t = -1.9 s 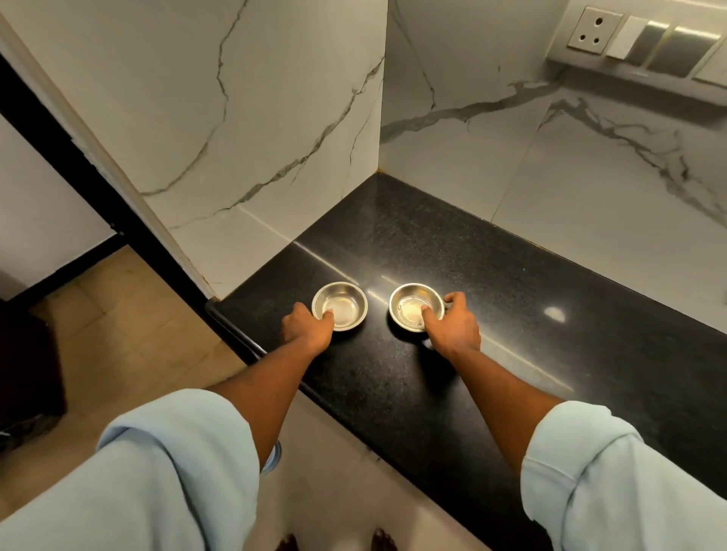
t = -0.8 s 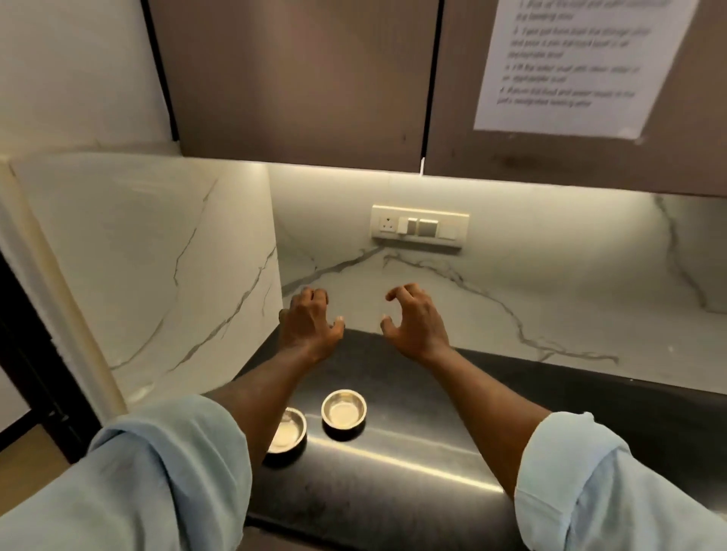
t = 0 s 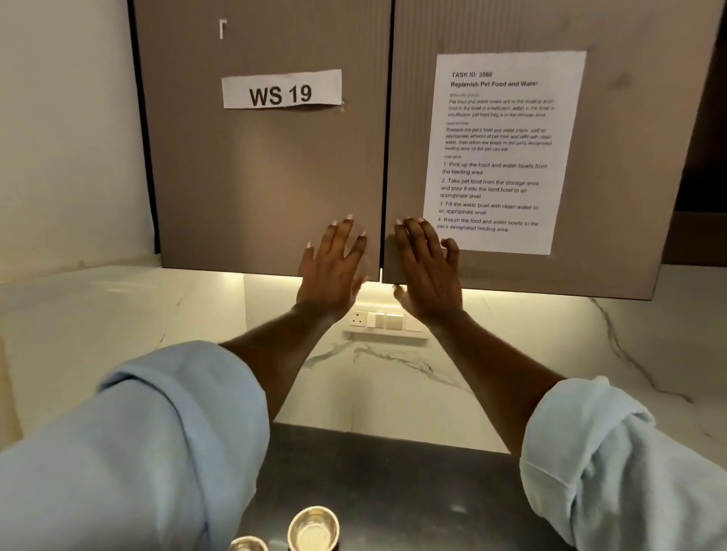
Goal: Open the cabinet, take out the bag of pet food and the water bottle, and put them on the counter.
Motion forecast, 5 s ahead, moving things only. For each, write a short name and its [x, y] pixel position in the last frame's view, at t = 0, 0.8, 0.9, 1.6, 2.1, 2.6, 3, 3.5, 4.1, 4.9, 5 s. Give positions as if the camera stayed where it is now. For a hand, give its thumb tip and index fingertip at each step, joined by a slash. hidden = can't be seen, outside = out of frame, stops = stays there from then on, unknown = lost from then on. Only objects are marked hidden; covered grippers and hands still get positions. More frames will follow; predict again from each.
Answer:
brown cabinet door with paper sheet: [540, 136] [530, 116] [532, 114] [652, 56] outside outside outside outside stops
left hand: [366, 275]/[360, 233] [376, 277]/[362, 234] [381, 289]/[365, 242] [404, 351]/[388, 279] [495, 441]/[464, 343] [604, 473]/[565, 349] [602, 479]/[557, 358] [525, 399]/[489, 315] [446, 314]/[430, 267] [493, 236]/[447, 214] [493, 237]/[444, 215]
right hand: [400, 291]/[406, 229] [412, 265]/[405, 222] [414, 266]/[408, 222] [470, 323]/[511, 248] [691, 392]/outside outside outside [668, 396]/[672, 392] [510, 313]/[521, 302] [499, 228]/[506, 229] [499, 228]/[507, 228]

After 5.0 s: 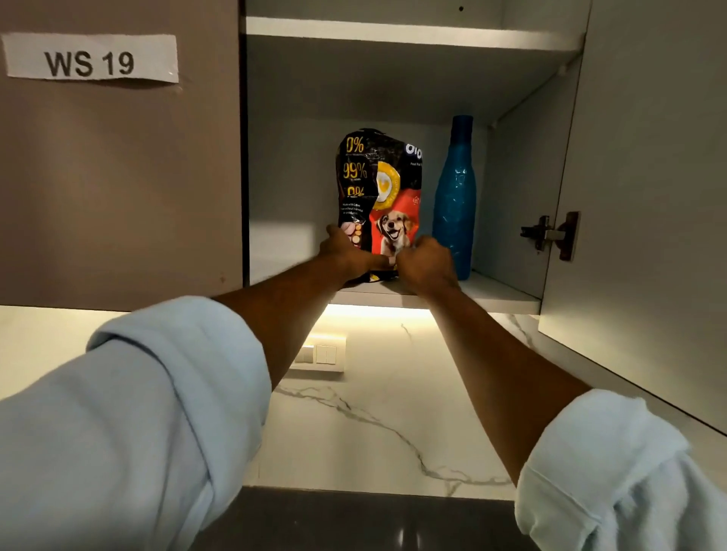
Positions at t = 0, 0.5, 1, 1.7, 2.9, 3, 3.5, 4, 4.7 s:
black and red pet food bag: [379, 202] [381, 199] [362, 203] [282, 397] outside outside outside stops
left hand: [395, 258]/[344, 232] [397, 259]/[353, 234] [358, 295]/[333, 244] [263, 483]/[271, 409] outside outside outside/[219, 543] [316, 390]/[302, 408] [405, 251]/[401, 260]
right hand: [401, 248]/[413, 248] [405, 242]/[417, 238] [369, 287]/[393, 242] [304, 460]/[339, 380] outside outside outside/[349, 542] [355, 393]/[363, 405] [429, 266]/[437, 262]

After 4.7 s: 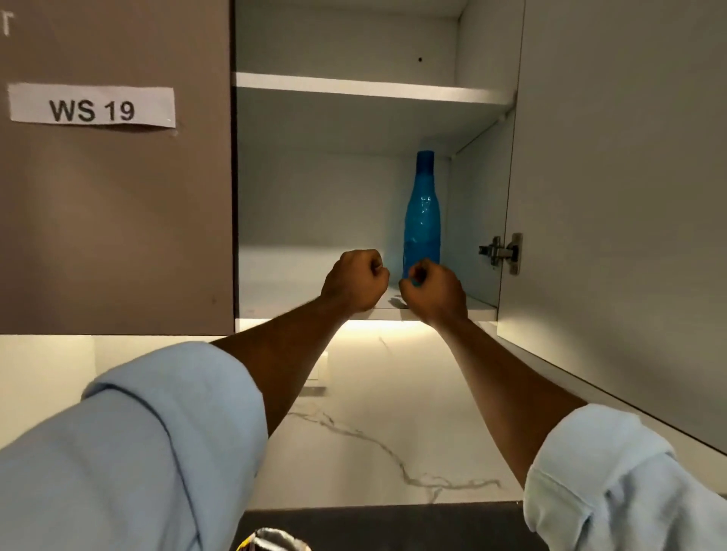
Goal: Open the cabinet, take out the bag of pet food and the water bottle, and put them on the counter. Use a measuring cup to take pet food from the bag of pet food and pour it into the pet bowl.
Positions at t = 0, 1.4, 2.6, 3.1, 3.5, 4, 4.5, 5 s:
blue water bottle: [423, 224] [429, 223] [385, 423] outside outside outside outside outside
left hand: [381, 269]/[378, 277] [390, 290]/[376, 280] [366, 489]/[353, 447] outside outside outside outside outside
right hand: [403, 282]/[410, 278] [402, 268]/[438, 248] [375, 468]/[423, 429] outside outside outside outside outside

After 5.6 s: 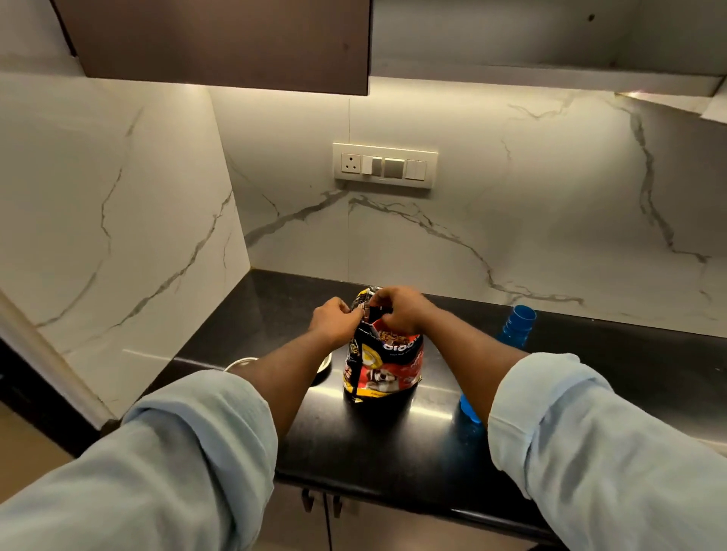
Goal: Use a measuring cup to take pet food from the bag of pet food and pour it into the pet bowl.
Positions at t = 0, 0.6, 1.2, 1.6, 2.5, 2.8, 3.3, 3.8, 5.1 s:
red measuring cup: [388, 326] [380, 323] [379, 323] [378, 322] [377, 323] [380, 322] [391, 313] [388, 296] [268, 359]
left hand: [362, 306]/[349, 318] [349, 313]/[344, 326] [348, 301]/[347, 330] [351, 300]/[351, 340] [360, 302]/[360, 339] [361, 302]/[360, 336] [356, 301]/[337, 322] [343, 292]/[330, 313] [222, 394]/[216, 407]
right hand: [382, 321]/[372, 304] [386, 318]/[385, 311] [369, 324]/[353, 302] [378, 338]/[379, 307] [375, 326]/[390, 326] [380, 316]/[391, 325] [398, 295]/[403, 303] [407, 276]/[404, 294] [272, 344]/[286, 344]

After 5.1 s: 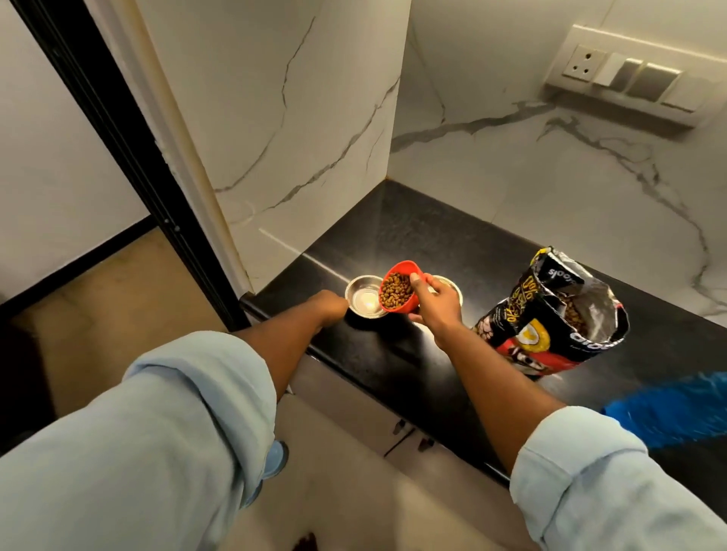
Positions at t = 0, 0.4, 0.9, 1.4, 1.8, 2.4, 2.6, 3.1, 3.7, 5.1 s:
red measuring cup: [400, 287] [393, 284] [391, 282] [392, 280] [384, 276] [383, 277] [390, 276] [386, 273] [380, 274] [387, 279]
left hand: [349, 306]/[339, 314] [337, 309]/[335, 307] [340, 309]/[341, 303] [342, 309]/[342, 303] [341, 308]/[341, 299] stops
right hand: [413, 275]/[421, 277] [400, 271]/[417, 264] [391, 272]/[411, 262] [390, 270]/[411, 256] [381, 270]/[402, 255] [376, 275]/[398, 255] [383, 273]/[404, 255] [378, 273]/[399, 252] [373, 276]/[392, 254] [381, 279]/[400, 259]

